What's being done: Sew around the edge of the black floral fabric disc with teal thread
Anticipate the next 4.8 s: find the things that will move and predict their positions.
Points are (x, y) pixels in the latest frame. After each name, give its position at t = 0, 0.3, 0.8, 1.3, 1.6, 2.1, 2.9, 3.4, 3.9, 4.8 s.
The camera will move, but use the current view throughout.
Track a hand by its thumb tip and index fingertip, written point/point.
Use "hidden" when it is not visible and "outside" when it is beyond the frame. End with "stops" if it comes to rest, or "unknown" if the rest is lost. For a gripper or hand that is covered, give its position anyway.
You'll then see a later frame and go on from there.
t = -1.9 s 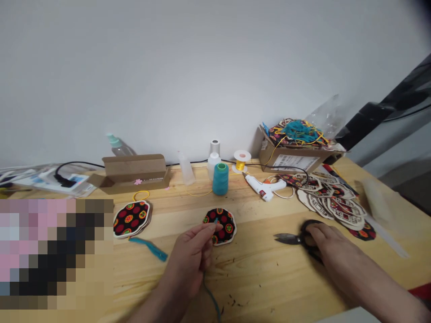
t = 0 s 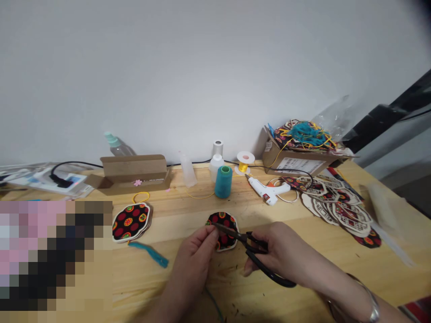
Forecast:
black scissors: (255, 249) (287, 277) (316, 240) stops
long teal thread strand: (208, 292) (207, 289) (210, 286) (211, 292) (213, 291) (213, 283) (211, 277) (213, 277) (209, 276) (214, 276)
left hand: (220, 229)/(226, 231) (211, 220)/(217, 225) (187, 218)/(224, 217) (197, 224)/(224, 216) (215, 225)/(226, 222) (222, 229)/(221, 240) (212, 223)/(210, 231) (215, 225)/(213, 234) (211, 224)/(210, 232) (213, 223)/(217, 229)
right hand: (249, 264)/(255, 267) (307, 285)/(299, 282) (268, 241)/(262, 238) (214, 243)/(221, 246) (221, 232)/(224, 237) (229, 216)/(226, 218) (226, 215)/(227, 220) (248, 127)/(252, 137) (293, 84)/(292, 112) (219, 237)/(215, 241)

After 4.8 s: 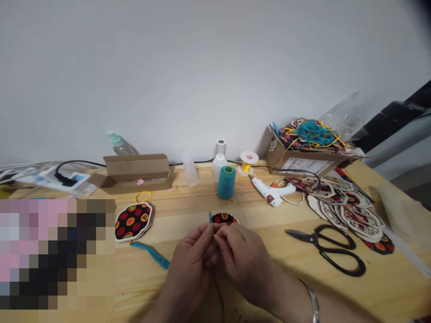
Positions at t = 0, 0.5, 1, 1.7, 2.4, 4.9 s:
left hand: (215, 225)/(219, 231) (215, 225)/(219, 229) (215, 225)/(219, 229) (225, 231)/(226, 246) (223, 231)/(224, 245) (226, 234)/(229, 243)
right hand: (221, 239)/(217, 244) (220, 239)/(215, 244) (221, 238)/(218, 233) (223, 222)/(224, 228) (222, 229)/(215, 231) (231, 309)/(231, 311)

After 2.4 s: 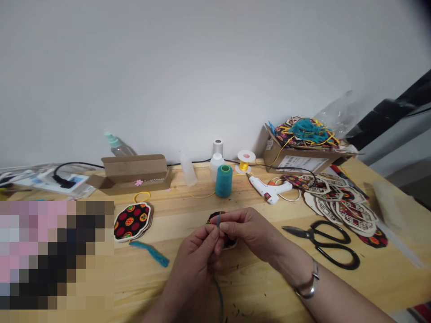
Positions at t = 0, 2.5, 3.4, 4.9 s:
black scissors: (320, 240) (320, 240) (320, 240) (274, 243)
left hand: (221, 228)/(221, 242) (223, 231)/(226, 240) (225, 232)/(226, 248) (217, 226)/(222, 226)
right hand: (219, 227)/(212, 229) (228, 302)/(228, 305) (220, 227)/(222, 234) (262, 252)/(263, 251)

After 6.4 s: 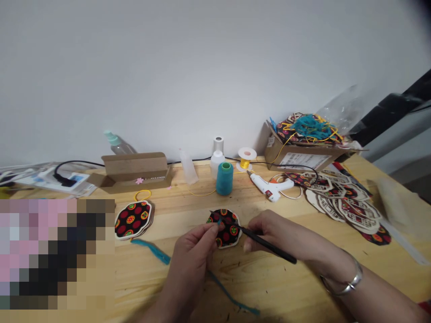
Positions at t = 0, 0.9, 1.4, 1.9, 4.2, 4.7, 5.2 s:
black scissors: (256, 238) (323, 237) stops
long teal thread strand: (214, 278) (216, 279) (216, 280) (217, 281) (210, 274) (206, 272) (218, 276)
left hand: (219, 225)/(224, 224) (214, 222)/(219, 225) (203, 217)/(227, 229) (231, 233)/(230, 249) (206, 223)/(211, 227) (198, 220)/(207, 225) (221, 227)/(226, 239)
right hand: (241, 247)/(255, 253) (335, 242)/(329, 241) (218, 240)/(212, 222) (225, 222)/(226, 229) unknown

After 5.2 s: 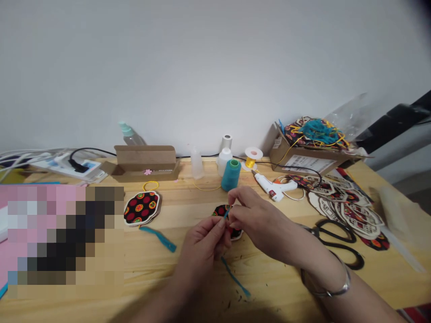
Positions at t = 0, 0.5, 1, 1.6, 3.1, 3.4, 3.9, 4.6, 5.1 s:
long teal thread strand: (225, 263) (227, 261) (226, 258) (227, 258) (227, 259) (227, 260) (251, 195) (237, 224) (227, 251)
left hand: (228, 219)/(232, 231) (231, 223)/(235, 230) (226, 221)/(231, 225) (228, 221)/(230, 237) (228, 221)/(229, 237) (230, 222)/(231, 240) (224, 219)/(227, 210) (238, 229)/(243, 238) (229, 220)/(233, 224)
right hand: (240, 219)/(237, 231) (238, 215)/(237, 223) (235, 206)/(237, 217) (226, 218)/(231, 222) (227, 218)/(223, 213) (227, 215)/(231, 218) (284, 178)/(286, 186) (243, 273)/(231, 278) outside

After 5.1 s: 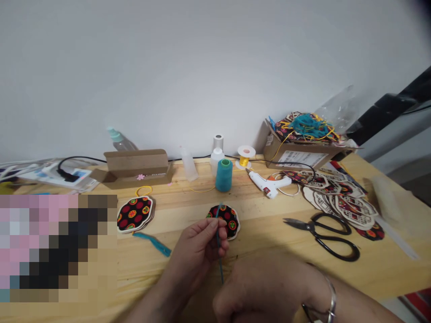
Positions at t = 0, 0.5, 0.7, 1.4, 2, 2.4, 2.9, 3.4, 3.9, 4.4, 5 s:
black scissors: (321, 232) (321, 232) (321, 232) (321, 232) (321, 232) (321, 232) (321, 232) (315, 230) (313, 236) (281, 257) (265, 252)
long teal thread strand: (220, 253) (212, 269) (211, 269) (210, 270) (205, 264) (203, 264) (202, 265) (205, 274) (207, 277) (209, 278) (212, 279)
left hand: (221, 221)/(226, 225) (219, 220)/(224, 228) (220, 223)/(223, 234) (222, 221)/(220, 238) (214, 221)/(219, 227) (213, 221)/(217, 224) (212, 222)/(217, 225) (215, 218)/(219, 221) (217, 218)/(222, 220) unknown
right hand: outside (226, 226)/(233, 247) (221, 218)/(224, 230) (215, 213)/(220, 222) (219, 165)/(220, 174) (237, 116)/(232, 119) (281, 113)/(271, 131) (323, 228)/(313, 224) (324, 243)/(315, 236) (270, 275)/(275, 262) (253, 265)/(268, 261)

